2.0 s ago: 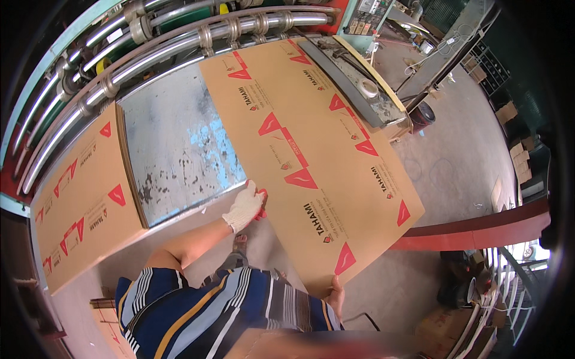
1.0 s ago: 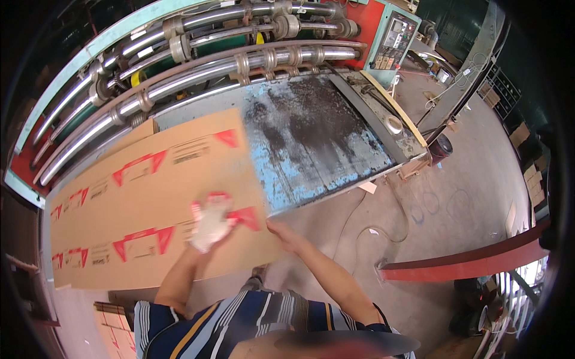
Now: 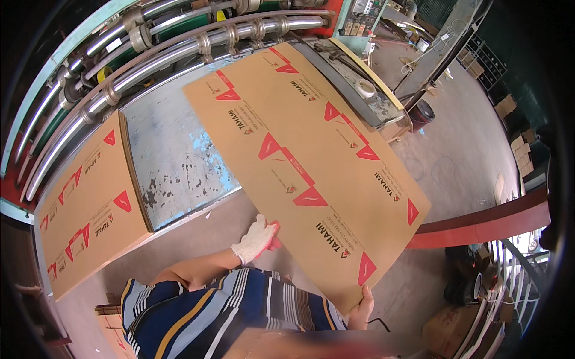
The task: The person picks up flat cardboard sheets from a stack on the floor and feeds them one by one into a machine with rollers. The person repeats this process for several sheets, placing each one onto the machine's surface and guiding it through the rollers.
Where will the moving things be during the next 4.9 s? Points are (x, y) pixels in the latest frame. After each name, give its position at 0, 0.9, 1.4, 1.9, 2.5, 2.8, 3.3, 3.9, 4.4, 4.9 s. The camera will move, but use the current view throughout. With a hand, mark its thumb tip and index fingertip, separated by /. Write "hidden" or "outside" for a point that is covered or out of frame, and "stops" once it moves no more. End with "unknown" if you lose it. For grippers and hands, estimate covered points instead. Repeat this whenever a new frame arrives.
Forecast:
printed cardboard sheet: (316, 154) (290, 101) (242, 53) hidden hidden hidden hidden hidden hidden hidden
printed cardboard sheet: (83, 208) (83, 208) (77, 207) (136, 198) (300, 168) (313, 150) (258, 82) hidden hidden hidden
printed cardboard sheet: hidden hidden hidden (94, 203) (94, 203) (94, 203) (94, 203) (137, 199) (290, 172) (312, 146)
left hand: (276, 227)/(269, 225) (232, 131)/(231, 127) (110, 173)/(94, 173) (252, 206)/(252, 189) (259, 241)/(247, 224) (267, 196)/(262, 186) (207, 112)/(200, 104) (218, 195)/(207, 178) (240, 250)/(219, 231) (259, 186)/(253, 178)
right hand: (365, 287)/(361, 280) (301, 212)/(298, 210) (279, 209)/(273, 209) (282, 204)/(276, 203) (359, 289)/(351, 282) (353, 271)/(346, 264) (307, 180)/(300, 181) (266, 205)/(260, 205) (365, 289)/(359, 282) (350, 267)/(342, 259)

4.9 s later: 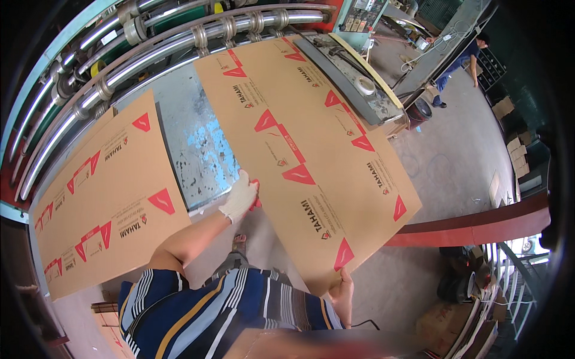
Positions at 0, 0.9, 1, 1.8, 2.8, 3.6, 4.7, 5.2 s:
printed cardboard sheet: (97, 197) (114, 206) (120, 205) (316, 162) (225, 47) hidden hidden hidden
printed cardboard sheet: hidden (87, 138) (87, 138) (87, 138) (73, 221) (293, 168) (301, 124) (246, 62)
left hand: (255, 184)/(249, 175) (174, 202)/(156, 186) (187, 202)/(170, 184) (268, 218)/(263, 206) (115, 191)/(100, 188) (243, 246)/(233, 234) (244, 167)/(245, 165) (151, 138)/(138, 125)
right hand: (346, 267)/(338, 258) (248, 203)/(243, 205) (260, 202)/(255, 203) (354, 288)/(345, 281) (269, 200)/(262, 203) (365, 281)/(359, 275) (342, 237)/(339, 232) (300, 190)/(293, 195)

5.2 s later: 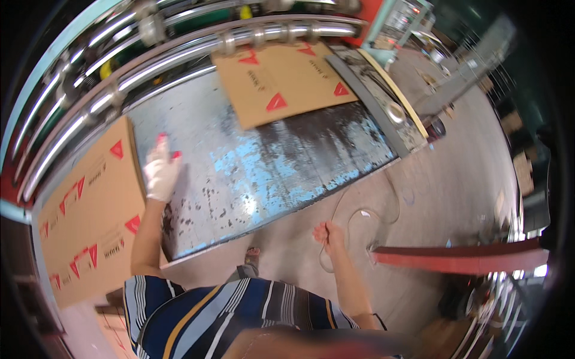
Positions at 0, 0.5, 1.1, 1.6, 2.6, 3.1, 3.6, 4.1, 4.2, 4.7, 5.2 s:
printed cardboard sheet: (85, 215) (152, 218) (329, 190) (328, 146) hidden hidden hidden hidden hidden hidden hidden
printed cardboard sheet: hidden (90, 223) (90, 223) (90, 223) (162, 241) (342, 221) (359, 173) (275, 79) (275, 79) hidden hidden
printed cardboard sheet: hidden hidden hidden hidden (91, 216) (91, 216) (91, 216) (91, 216) (89, 221) (186, 224) (336, 198)
left hand: (173, 156)/(158, 140) (280, 237)/(268, 209) (287, 272)/(266, 254) (270, 171)/(261, 164) (290, 243)/(290, 225) (269, 272)/(260, 262) (275, 188)/(274, 184) (163, 159)/(146, 147) (135, 188)/(117, 185) (305, 246)/(305, 225) (289, 264)/(273, 248)
right hand: (326, 218)/(319, 222) (300, 232)/(293, 232) (377, 312)/(369, 306) (347, 260)/(341, 252) (310, 237)/(303, 234) (371, 314)/(363, 308) (351, 273)/(343, 266) (324, 231)/(318, 231) (312, 234)/(305, 234) (338, 250)/(334, 244) (374, 308)/(367, 302)

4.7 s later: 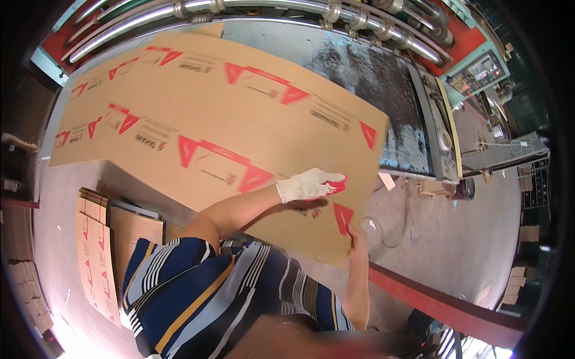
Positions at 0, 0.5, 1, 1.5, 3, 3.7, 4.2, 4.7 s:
printed cardboard sheet: (234, 121) (373, 168) (386, 126) (364, 57) hidden hidden hidden hidden
printed cardboard sheet: (79, 130) (79, 130) (79, 130) (151, 73) (392, 126) (363, 37) hidden hidden
printed cardboard sheet: hidden hidden hidden hidden (150, 78) (132, 87) (258, 139) (391, 172)
left hand: (328, 193)/(336, 177) (303, 206)/(296, 187) (326, 121)/(322, 118) (201, 77)/(185, 64) (326, 123)/(324, 122) (192, 101)/(178, 90) (332, 206)/(340, 195) (313, 202)/(309, 192)
right hand: (347, 225)/(344, 220) (348, 303)/(343, 295) (350, 237)/(347, 229) (343, 208)/(338, 205) (339, 229)/(336, 222) (314, 193)/(307, 192) (351, 250)/(349, 245) (345, 294)/(337, 284)

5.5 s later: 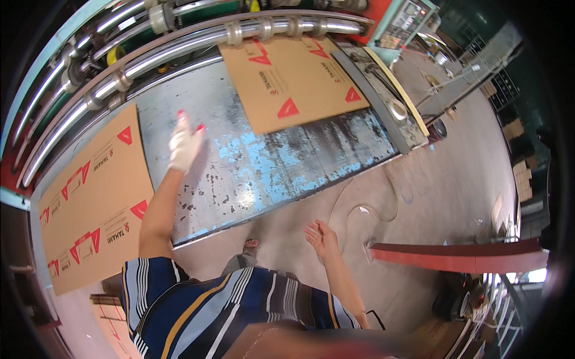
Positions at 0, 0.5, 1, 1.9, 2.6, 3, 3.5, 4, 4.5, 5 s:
printed cardboard sheet: (90, 202) (146, 200) (320, 207) (303, 98) hidden hidden hidden hidden hidden hidden
printed cardboard sheet: hidden (103, 203) (103, 203) (103, 203) (171, 220) (335, 201) (343, 159) (288, 75) hidden hidden
printed cardboard sheet: hidden hidden hidden hidden (91, 204) (91, 204) (91, 204) (91, 204) (157, 196) (338, 194)
left hand: (196, 130)/(179, 117) (238, 207)/(227, 186) (271, 247)/(253, 225) (240, 110)/(230, 105) (291, 226)/(284, 205) (265, 247)/(248, 227) (286, 193)/(280, 188) (196, 133)/(184, 116) (264, 218)/(259, 194) (286, 245)/(269, 224)
right hand: (320, 221)/(314, 220) (289, 221)/(280, 221) (362, 305)/(354, 301) (324, 209)/(317, 207) (323, 232)/(317, 228) (368, 304)/(362, 297) (352, 269)/(345, 261) (325, 215)/(319, 215) (291, 222)/(282, 221) (374, 301)/(369, 295)

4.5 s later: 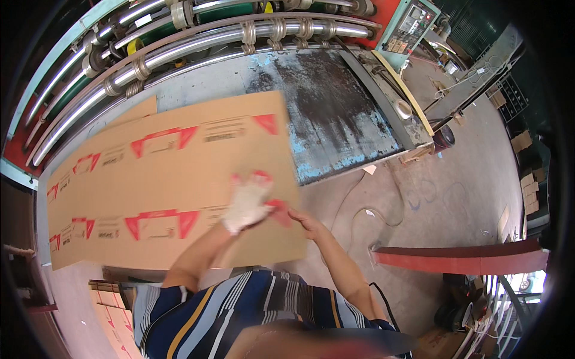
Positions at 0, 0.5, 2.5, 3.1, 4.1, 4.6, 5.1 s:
printed cardboard sheet: (166, 180) (341, 184) hidden hidden hidden hidden hidden
printed cardboard sheet: (137, 110) (137, 110) (276, 190) (352, 172) (292, 61) hidden hidden
left hand: (268, 205)/(264, 181) (288, 230)/(272, 210) (293, 229)/(289, 208) (294, 214)/(282, 197) (259, 118)/(247, 107) (236, 108)/(232, 98) (164, 166)/(159, 169)
right hand: (294, 212)/(287, 211) (377, 298)/(372, 292) (373, 277)/(367, 271) (371, 292)/(364, 285) (299, 177)/(293, 184) (266, 118)/(259, 122) (273, 322)/(247, 311)

